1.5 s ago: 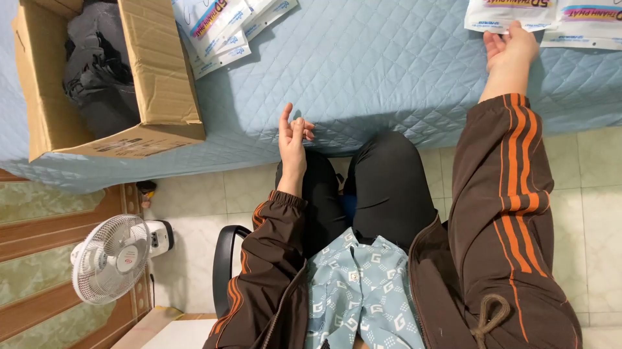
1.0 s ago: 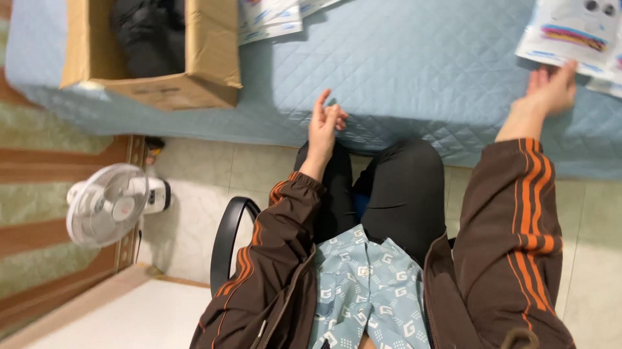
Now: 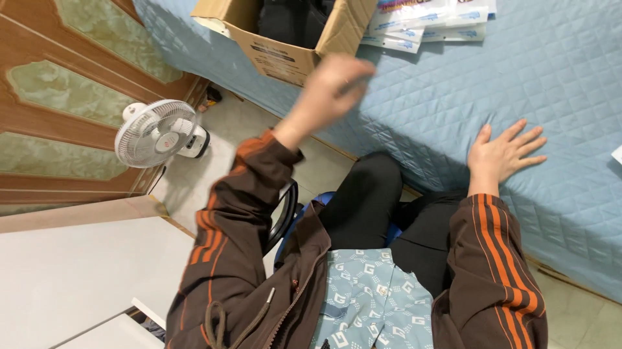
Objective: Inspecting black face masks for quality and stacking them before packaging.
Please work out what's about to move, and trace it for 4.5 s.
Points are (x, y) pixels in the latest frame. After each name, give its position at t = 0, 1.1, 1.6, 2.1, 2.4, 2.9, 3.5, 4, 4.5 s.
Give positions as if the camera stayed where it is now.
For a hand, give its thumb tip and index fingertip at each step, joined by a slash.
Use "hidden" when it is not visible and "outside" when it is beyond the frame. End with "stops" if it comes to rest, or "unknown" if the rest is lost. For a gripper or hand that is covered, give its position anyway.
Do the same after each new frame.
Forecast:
stack of black face masks: (290, 21) (295, 9) (288, 1) (348, 60) (384, 95) (434, 120) (442, 129) (471, 86) (485, 119)
left hand: (363, 86)/(373, 70) (289, 18)/outside outside unknown
right hand: (489, 125)/(528, 122) (490, 122)/(529, 118) (489, 121)/(528, 116) (488, 122)/(527, 118) (487, 125)/(523, 120) (501, 130)/(460, 133) (454, 142)/(457, 128) (536, 118)/(516, 115) (518, 121)/(491, 110)

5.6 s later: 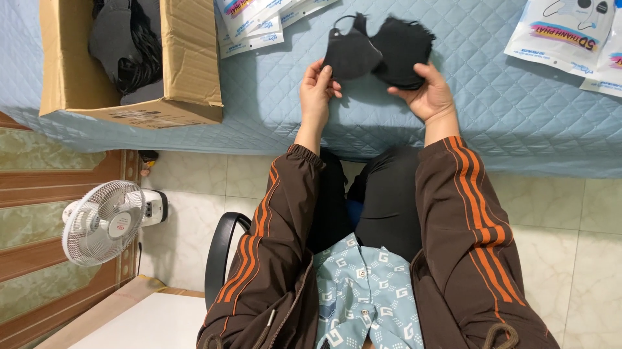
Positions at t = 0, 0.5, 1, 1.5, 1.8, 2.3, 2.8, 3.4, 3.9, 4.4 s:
stack of black face masks: (402, 52) (417, 39) (409, 47) (405, 50) (404, 48) (403, 48) (401, 50) (397, 60) (411, 61) (434, 46)
black face mask: (351, 55) (369, 73) (367, 79) (367, 79) (367, 79) (367, 79) (367, 79) (367, 79) (367, 79) hidden
black face mask: hidden hidden hidden hidden hidden hidden hidden (387, 64) (389, 66) (369, 71)
left hand: (331, 68)/(329, 61) (347, 80)/(345, 63) (381, 86)/(380, 57) (388, 82)/(378, 42) (372, 53)/(371, 27) (360, 52)/(354, 28) (347, 54)/(351, 39) (363, 66)/(358, 64) (358, 66)/(358, 60) (341, 69)/(342, 67)
right hand: (415, 65)/(409, 53) (430, 58)/(417, 46) (423, 59)/(411, 48) (419, 60)/(412, 47) (418, 59)/(410, 46) (418, 59)/(410, 45) (413, 62)/(412, 40) (409, 70)/(404, 51) (417, 74)/(420, 52) (445, 62)/(439, 53)

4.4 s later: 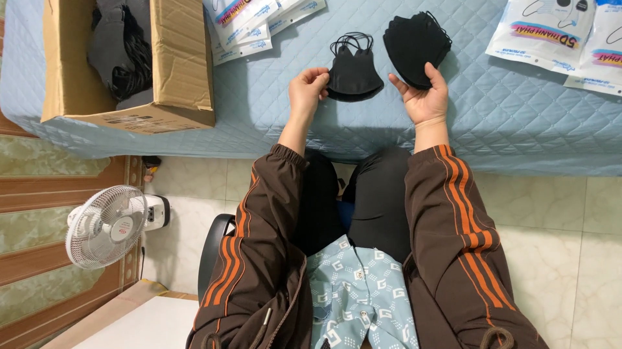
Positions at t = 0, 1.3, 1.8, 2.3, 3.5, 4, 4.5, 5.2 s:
stack of black face masks: (416, 48) (396, 56) (397, 55) (412, 50) (400, 55) (400, 55) (392, 58) (394, 62)
left hand: (327, 73)/(328, 71) (369, 84)/(356, 49) (359, 74)/(348, 45) (340, 64)/(318, 42) (363, 106)/(331, 55) (362, 100)/(333, 57) (349, 80)/(340, 56) (343, 64)/(342, 64)
right hand: (427, 64)/(422, 56) (407, 65)/(407, 48) (407, 66)/(407, 47) (421, 62)/(422, 50) (412, 64)/(413, 48) (414, 65)/(414, 47) (408, 66)/(401, 54) (399, 73)/(400, 53)

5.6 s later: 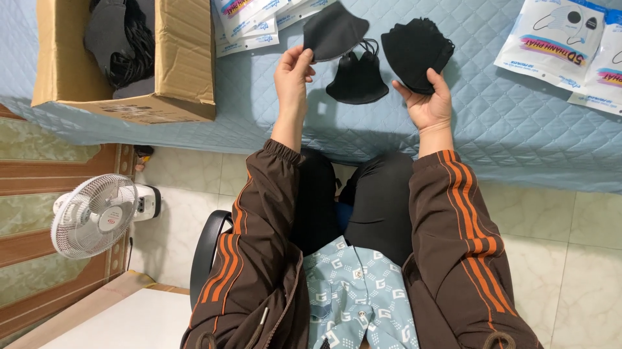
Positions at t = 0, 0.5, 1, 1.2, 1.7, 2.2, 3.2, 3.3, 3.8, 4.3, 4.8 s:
stack of black face masks: (417, 55) (412, 56) (410, 58) (411, 58) (410, 59) (415, 57) (401, 64) (398, 64) (403, 65) (418, 56) (414, 56)
black face mask: (333, 32) (357, 77) (354, 81) (354, 81) (354, 81) (354, 81) (354, 81) (354, 81) (354, 81) (354, 81) hidden
black face mask: hidden hidden hidden hidden hidden hidden hidden hidden (382, 66) (324, 33) (357, 76)
left hand: (310, 53)/(309, 49) (335, 85)/(334, 74) (353, 101)/(330, 59) (353, 102)/(331, 61) (353, 101)/(330, 61) (354, 101)/(329, 62) (337, 81)/(331, 61) (344, 78)/(338, 58) (354, 75)/(354, 71) (308, 61)/(304, 52) (333, 86)/(333, 70)
right hand: (428, 70)/(429, 57) (426, 69)/(430, 53) (422, 70)/(424, 56) (422, 71)/(423, 56) (421, 71)/(423, 53) (426, 70)/(429, 57) (408, 79)/(415, 56) (405, 80)/(412, 56) (405, 79)/(411, 62) (427, 67)/(427, 57) (424, 67)/(424, 53)

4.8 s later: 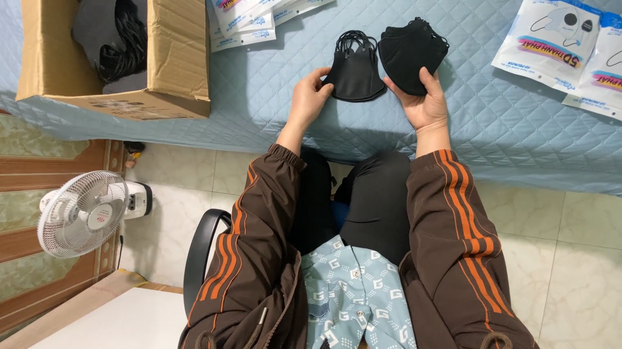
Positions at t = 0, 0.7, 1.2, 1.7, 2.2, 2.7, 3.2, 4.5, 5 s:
stack of black face masks: (412, 56) (410, 58) (408, 59) (414, 57) (405, 60) (414, 56) (408, 58) (404, 68) (407, 64)
black face mask: hidden hidden hidden hidden hidden hidden hidden (386, 60) (374, 63)
left hand: (331, 85)/(331, 69) (347, 101)/(326, 56) (347, 100)/(327, 56) (353, 101)/(339, 62) (343, 81)/(338, 59) (338, 74)/(321, 52) (343, 80)/(329, 49) (358, 73)/(357, 75) (344, 73)/(348, 72)
right hand: (422, 67)/(423, 53) (420, 68)/(422, 52) (417, 69)/(419, 53) (424, 68)/(421, 58) (416, 70)/(416, 54) (424, 68)/(426, 54) (418, 69)/(419, 52) (407, 78)/(411, 60) (406, 77)/(412, 59)

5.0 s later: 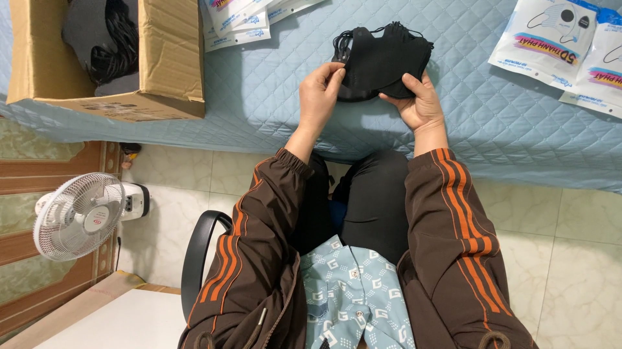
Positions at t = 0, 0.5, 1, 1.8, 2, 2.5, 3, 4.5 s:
stack of black face masks: (404, 62) (413, 54) (408, 54) (408, 56) (408, 56) (407, 57) (406, 57) (411, 80)
black face mask: (371, 61) (343, 47) (353, 76) stops
left hand: (341, 71)/(345, 71) (309, 58)/(312, 57) (323, 77)/(327, 79) (347, 100)/(323, 57) (348, 100)/(324, 58) (348, 100)/(321, 58) (349, 100)/(323, 58) (342, 117)/(315, 73)
right hand: (403, 75)/(409, 56) (421, 65)/(421, 54) (418, 66)/(419, 50) (417, 67)/(421, 49) (418, 67)/(422, 49) (417, 68)/(421, 50) (416, 68)/(418, 49) (418, 89)/(424, 74)

